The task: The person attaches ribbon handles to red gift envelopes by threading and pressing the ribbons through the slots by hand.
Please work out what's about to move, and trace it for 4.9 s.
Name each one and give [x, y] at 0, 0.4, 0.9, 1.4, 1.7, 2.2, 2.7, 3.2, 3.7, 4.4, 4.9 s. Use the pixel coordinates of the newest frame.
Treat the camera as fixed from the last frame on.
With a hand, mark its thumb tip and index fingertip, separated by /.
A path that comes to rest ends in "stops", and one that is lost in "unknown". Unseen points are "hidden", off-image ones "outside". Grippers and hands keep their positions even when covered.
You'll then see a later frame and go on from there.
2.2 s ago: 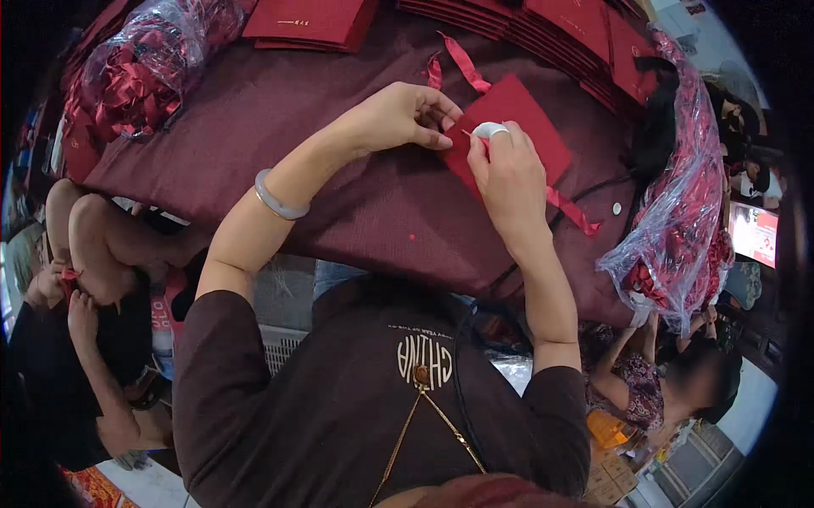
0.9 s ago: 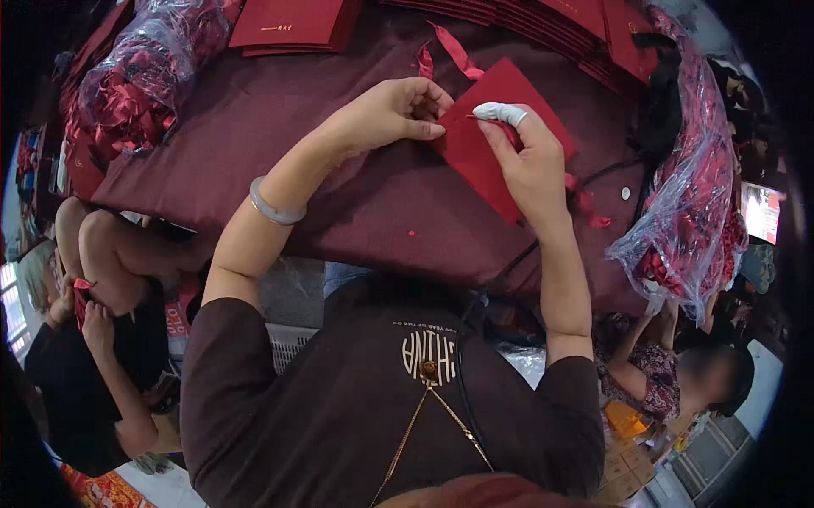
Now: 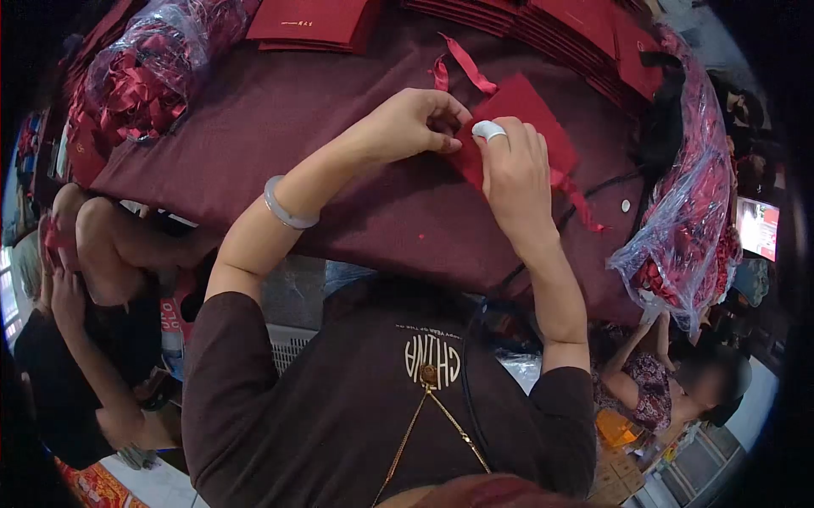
red gift envelope: [515, 140] [516, 143] [512, 152] [521, 158] [513, 141] [516, 161] [508, 183] [507, 192] [503, 196] [515, 190] [484, 145]
red satin ribbon: [571, 193] [570, 193] [581, 199] [586, 198] [580, 192] [542, 191] [493, 177] [471, 155] [459, 159] [507, 195] [524, 175]
left hand: [457, 146]/[468, 125] [459, 148]/[471, 131] [453, 136]/[475, 125] [470, 136]/[490, 123] [467, 135]/[474, 129] [468, 144]/[472, 134] [474, 154]/[473, 147] [404, 119]/[401, 116] [406, 99]/[404, 97] [441, 83]/[432, 78] [460, 121]/[444, 109]
right hand: [482, 144]/[486, 135] [483, 151]/[484, 138] [480, 145]/[491, 137] [493, 143]/[503, 131] [490, 143]/[499, 133] [499, 145]/[488, 121] [490, 167]/[499, 158] [493, 158]/[493, 148] [485, 172]/[487, 163] [569, 223]/[579, 195] [577, 213]/[577, 192]

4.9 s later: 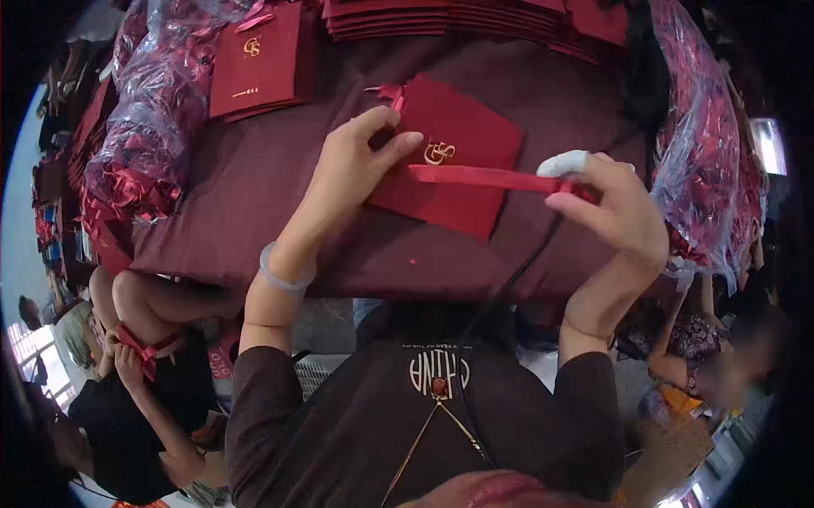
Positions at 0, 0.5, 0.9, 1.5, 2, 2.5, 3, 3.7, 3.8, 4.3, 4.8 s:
red gift envelope: [448, 155] [457, 166] [459, 166] [475, 170] [459, 176] [459, 180] [450, 186] [447, 210] [446, 214] [453, 208] [453, 215]
red satin ribbon: [490, 178] [481, 158] [456, 173] [464, 181] [457, 178] [451, 181] [446, 185] [430, 218] [431, 222] [426, 214] [433, 221]
left hand: [414, 141]/[399, 131] [417, 143]/[419, 126] [417, 142]/[421, 127] [427, 151]/[433, 136] [426, 139]/[437, 129] [435, 153]/[436, 135] [427, 145]/[428, 122] [420, 162]/[431, 141] [422, 165]/[431, 146] [432, 156]/[430, 152] [426, 164]/[430, 152]
right hand: [557, 203]/[553, 180] [582, 98]/[561, 80] [480, 134]/[478, 117] [473, 137]/[476, 126] [466, 136]/[473, 130] [462, 137]/[471, 131] [451, 129]/[456, 123] [432, 202]/[419, 186] [442, 207]/[437, 196] [454, 206]/[445, 204] [449, 217]/[432, 208]

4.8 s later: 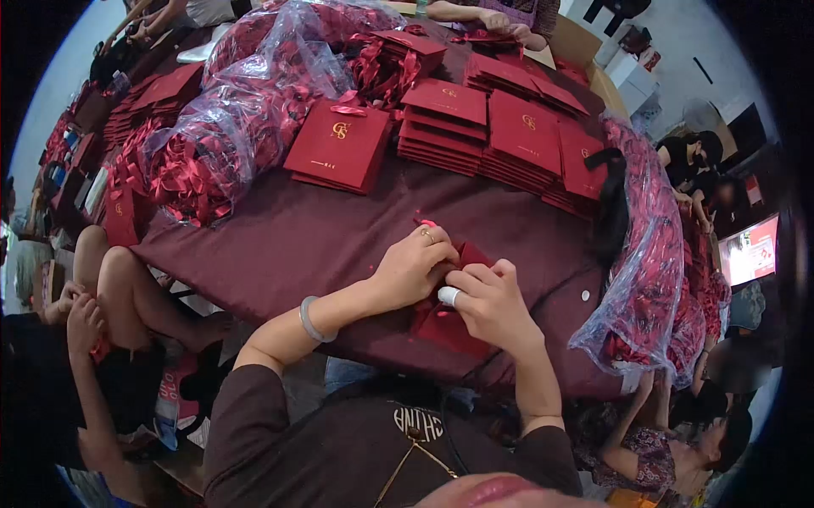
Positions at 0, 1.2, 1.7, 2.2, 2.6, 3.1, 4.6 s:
red gift envelope: [458, 305] [483, 290] [477, 288] [479, 297] [475, 299] [474, 300] [464, 320]
red satin ribbon: [440, 309] [453, 292] [431, 286] [435, 300] [435, 300] [435, 300] [453, 288]
left hand: [445, 267]/[452, 259] [422, 326]/[422, 302] [397, 293]/[390, 273] [464, 253]/[472, 214] [428, 225]/[435, 212] [430, 255]/[433, 237] [411, 276]/[421, 266]
right hand: [456, 305]/[447, 296] [461, 312]/[499, 242] [458, 307]/[497, 244] [484, 276]/[504, 240] [479, 276]/[493, 243] [472, 278]/[485, 245] [490, 285]/[483, 268]

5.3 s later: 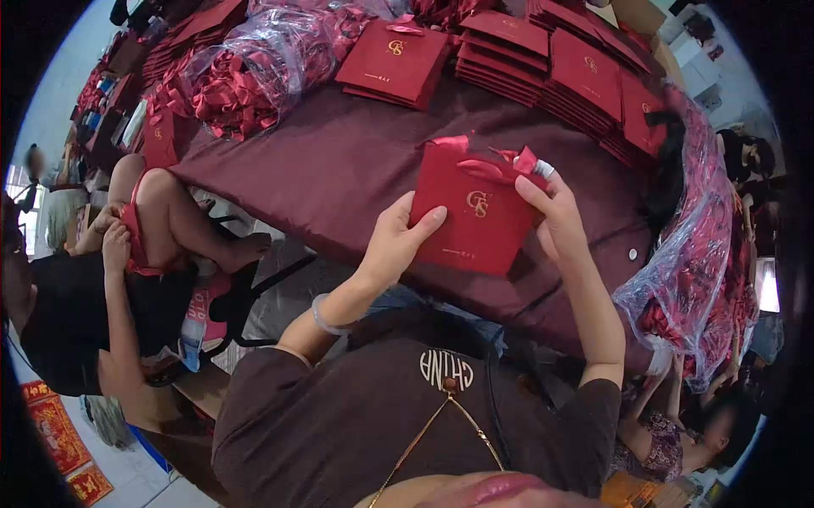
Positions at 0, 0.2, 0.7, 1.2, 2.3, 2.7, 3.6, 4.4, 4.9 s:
red gift envelope: [473, 210] [445, 182] [398, 53] [396, 56] [386, 55] stops
red satin ribbon: [481, 165] [460, 142] [399, 28] [404, 25] [412, 32] stops
red gift envelope: [506, 30] [506, 30] [498, 26] [498, 28] [556, 162] [572, 203] [533, 212] [504, 194] [502, 204]
red satin ribbon: hidden hidden hidden hidden hidden hidden hidden [608, 195] [577, 153]
left hand: [443, 211]/[447, 194] [414, 187]/[412, 165] [376, 51]/[353, 38] [408, 40]/[400, 36] [508, 100]/[507, 73] [534, 120]/[538, 133] [508, 186]/[506, 145] [478, 171]/[463, 142] [469, 179]/[473, 163]
right hand: [519, 184]/[516, 161] [496, 148]/[503, 120] [458, 28]/[467, 12] [499, 48]/[504, 37] [605, 181]/[598, 167] [566, 257]/[564, 236] [659, 297]/[661, 298] [638, 229]/[638, 209] [573, 147]/[576, 139]

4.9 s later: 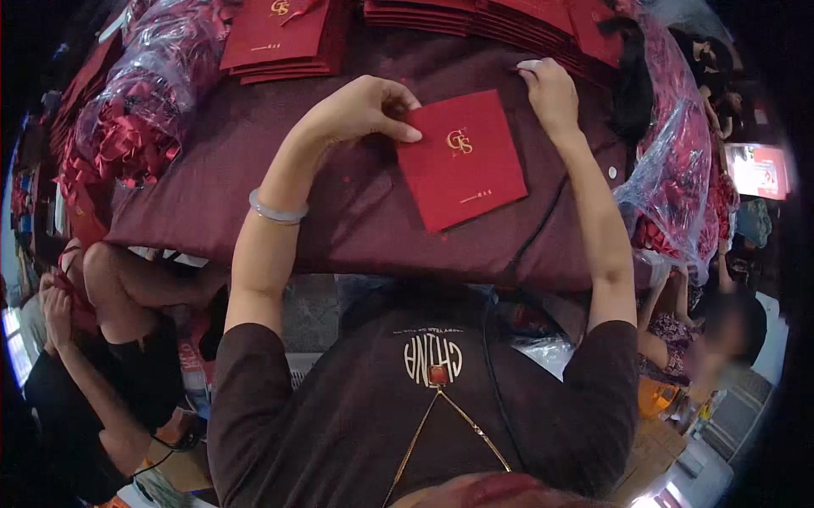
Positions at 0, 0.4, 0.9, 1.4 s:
red gift envelope: [460, 159] [460, 153] [459, 152] [465, 136]
red satin ribbon: [529, 76] [505, 144] [484, 145] [551, 198]
right hand: [523, 70]/[524, 61] [472, 131]/[474, 117] [455, 139]/[456, 131] [443, 119]/[449, 114]

